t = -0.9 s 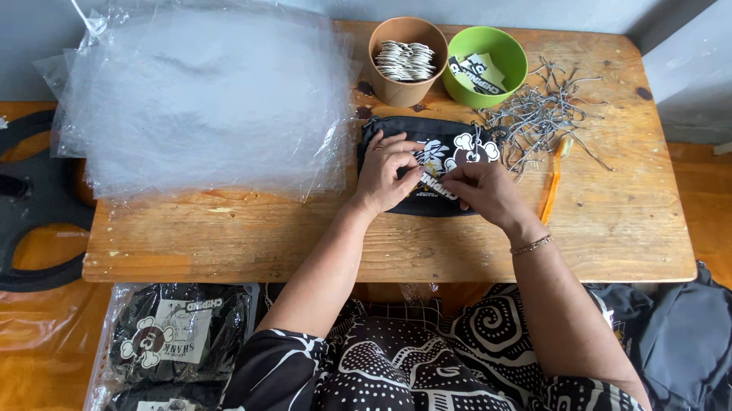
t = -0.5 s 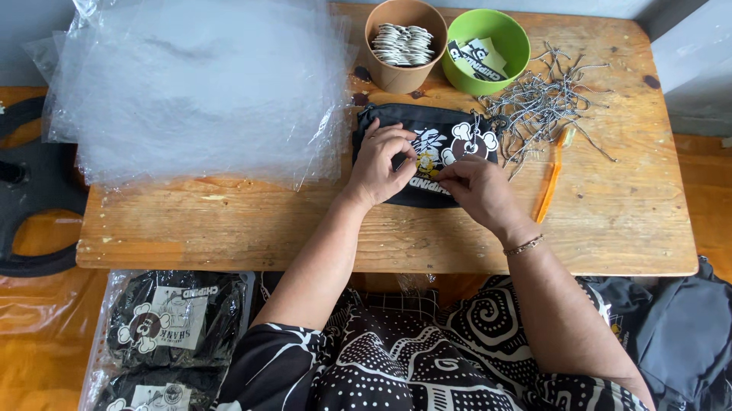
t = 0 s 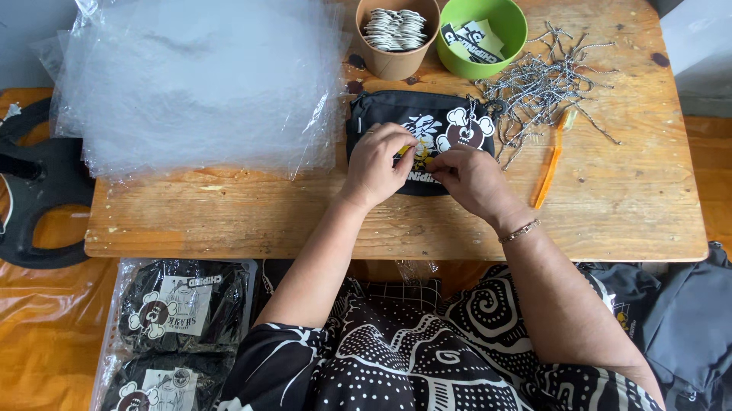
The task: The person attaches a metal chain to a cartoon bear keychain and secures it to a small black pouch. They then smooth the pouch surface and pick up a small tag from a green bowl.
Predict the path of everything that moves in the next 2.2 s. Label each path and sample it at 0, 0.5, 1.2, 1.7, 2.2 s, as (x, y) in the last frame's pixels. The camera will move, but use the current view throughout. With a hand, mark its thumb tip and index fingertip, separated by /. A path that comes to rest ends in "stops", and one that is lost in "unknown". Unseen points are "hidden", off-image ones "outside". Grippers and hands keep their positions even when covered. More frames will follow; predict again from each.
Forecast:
left hand: (412, 149)/(414, 149) (418, 164)/(426, 162) (409, 162)/(402, 140) (403, 183)/(402, 167) (400, 184)/(403, 167)

